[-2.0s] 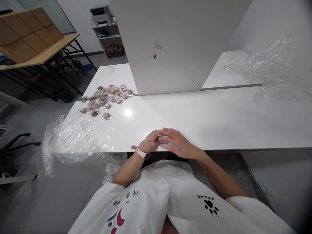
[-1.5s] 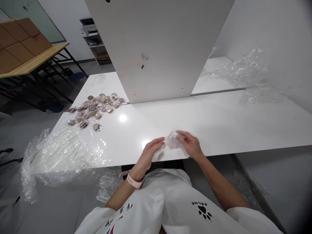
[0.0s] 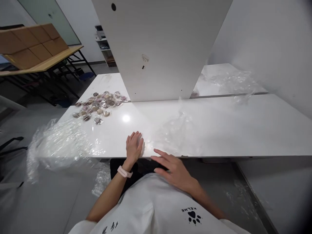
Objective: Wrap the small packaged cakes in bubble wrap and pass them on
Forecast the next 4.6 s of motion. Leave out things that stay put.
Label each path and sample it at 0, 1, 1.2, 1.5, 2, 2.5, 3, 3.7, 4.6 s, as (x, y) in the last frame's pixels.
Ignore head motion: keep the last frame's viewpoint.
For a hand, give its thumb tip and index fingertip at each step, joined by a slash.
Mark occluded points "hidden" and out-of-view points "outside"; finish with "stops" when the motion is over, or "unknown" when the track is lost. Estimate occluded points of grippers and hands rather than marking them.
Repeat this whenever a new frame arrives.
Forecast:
clear bubble wrap sheet: (178, 131) (154, 131) (161, 145) (162, 140) (161, 133) (161, 133) (161, 133) (163, 126) (162, 135)
small greenish packaged cake: (98, 120) (98, 120) (98, 120) (98, 120) (114, 124) (134, 129) (159, 135) (151, 128) (150, 145)
left hand: (142, 138)/(142, 134) (142, 161)/(144, 165) (159, 172)/(164, 158) (155, 148)/(154, 135) (112, 115)/(101, 111) (116, 116)/(120, 112) (163, 146)/(162, 127) (136, 137)/(138, 140) (145, 142)/(144, 144)
right hand: (157, 170)/(151, 159) (188, 125)/(188, 128) (193, 133)/(195, 136) (187, 127)/(186, 121) (165, 119)/(166, 115) (165, 119)/(166, 115) (165, 113)/(167, 109) (157, 133)/(157, 134) (162, 145)/(162, 141)

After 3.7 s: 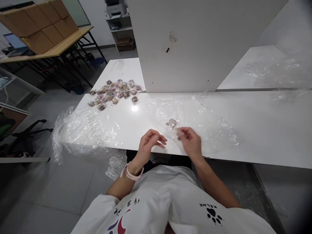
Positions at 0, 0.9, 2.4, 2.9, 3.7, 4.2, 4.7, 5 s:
clear bubble wrap sheet: (188, 124) (181, 132) (177, 126) (178, 125) (189, 130) (177, 125) stops
small greenish packaged cake: (172, 124) (168, 141) (168, 126) (169, 124) hidden hidden hidden hidden
left hand: (160, 135)/(160, 138) (164, 138)/(162, 139) (162, 133)/(161, 123) (155, 129)/(152, 123) (182, 133)/(183, 124) (179, 132)/(182, 126) (169, 131)/(178, 127) (169, 123)/(169, 117)
right hand: (179, 131)/(177, 130) (183, 143)/(181, 138) (179, 137)/(175, 129) (178, 136)/(175, 127) (187, 148)/(182, 140) (181, 129)/(176, 128) (180, 135)/(175, 126) (177, 125)/(178, 121)

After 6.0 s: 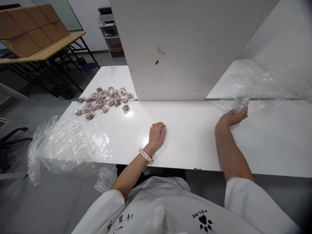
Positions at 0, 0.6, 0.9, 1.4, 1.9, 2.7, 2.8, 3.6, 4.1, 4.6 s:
clear bubble wrap sheet: (240, 104) (213, 97) (213, 97) (213, 97) (213, 97) (213, 97) (213, 97) (213, 97) hidden hidden
clear bubble wrap sheet: (271, 98) (271, 98) (257, 108) (185, 145) (163, 143) (162, 142) (162, 142) (162, 142) (174, 143) (185, 140)
pair of pink and green packaged cakes: hidden hidden hidden hidden hidden (116, 110) (116, 109) (154, 136) stops
left hand: (163, 130)/(166, 128) (163, 130)/(167, 129) (163, 130)/(167, 129) (167, 140)/(162, 131) (116, 139)/(108, 133) (121, 115)/(122, 107) (120, 113)/(121, 108) (147, 141)/(146, 129) (146, 125)/(142, 115) (176, 162)/(177, 144)
right hand: (233, 111)/(240, 105) (245, 101)/(265, 98) (239, 120)/(244, 120) (216, 153)/(221, 143) (195, 149)/(197, 139) (173, 135)/(170, 127) (174, 133)/(172, 125) (176, 135)/(174, 126) (162, 150)/(159, 145) (161, 124)/(169, 109)

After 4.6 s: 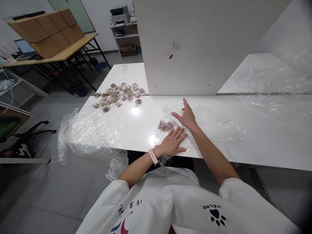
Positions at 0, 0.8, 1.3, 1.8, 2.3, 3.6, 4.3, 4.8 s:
clear bubble wrap sheet: (197, 128) (196, 128) (187, 129) (186, 126) (181, 128) (177, 123) (179, 122) (162, 121)
pair of pink and green packaged cakes: (166, 125) (168, 126) (170, 140) (170, 138) (171, 145) (173, 128) (176, 128) hidden
left hand: (187, 150)/(188, 134) (168, 127)/(172, 127) (166, 149)/(174, 137) (160, 144)/(171, 133) (155, 139)/(158, 140) (163, 119)/(164, 118) (174, 138)/(176, 124) (163, 139)/(162, 133)
right hand: (173, 115)/(181, 101) (167, 159)/(158, 151) (245, 138)/(238, 127) (174, 149)/(174, 132) (186, 155)/(178, 148) (179, 123)/(181, 127) (186, 139)/(187, 134) (172, 127)/(167, 126)

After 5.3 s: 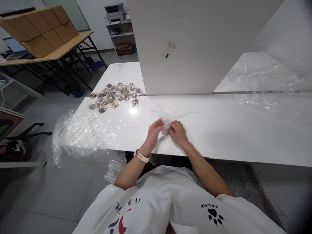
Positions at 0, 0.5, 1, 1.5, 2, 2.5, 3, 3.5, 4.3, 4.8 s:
clear bubble wrap sheet: (165, 124) (174, 123) (172, 126) (170, 125) (169, 120) (180, 125) (249, 95) (221, 85) (221, 88) (221, 88)
clear bubble wrap sheet: hidden hidden hidden hidden hidden hidden hidden (270, 100) (236, 117) (217, 131)
left hand: (163, 126)/(164, 120) (171, 128)/(174, 128) (168, 134)/(175, 124) (170, 129)/(171, 121) (167, 119)/(162, 114) (182, 123)/(180, 123) (189, 122)/(191, 120) (189, 125)/(192, 122) (203, 123)/(190, 111) (179, 126)/(182, 121)
right hand: (170, 128)/(167, 128) (178, 129)/(177, 128) (172, 133)/(169, 125) (174, 124)/(173, 124) (169, 126)/(170, 118) (183, 124)/(184, 122) (242, 98)/(252, 95) (221, 91)/(230, 82) (205, 131)/(199, 130) (229, 138)/(224, 130)

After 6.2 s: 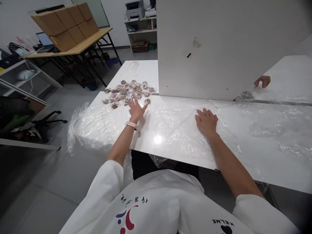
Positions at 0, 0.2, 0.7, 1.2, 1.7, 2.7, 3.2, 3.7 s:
clear bubble wrap sheet: (183, 129) (183, 129) (183, 129) (183, 129) (183, 129) (195, 132) (192, 130) (192, 131)
small brown packaged cake: (147, 101) (150, 101) (146, 100) (160, 112) (196, 143) (196, 143) (189, 140) (189, 141)
left hand: (146, 106)/(136, 97) (154, 103)/(150, 98) (148, 101)/(149, 100) (195, 153)/(198, 136) (153, 156)/(148, 144) (141, 145)/(140, 140) (174, 160)/(181, 157) (161, 149)/(160, 151)
right hand: (198, 116)/(198, 111) (198, 116)/(197, 112) (198, 116)/(197, 111) (198, 115)/(198, 110) (197, 156)/(193, 148) (189, 159)/(188, 158) (184, 148)/(182, 139) (207, 158)/(203, 159)

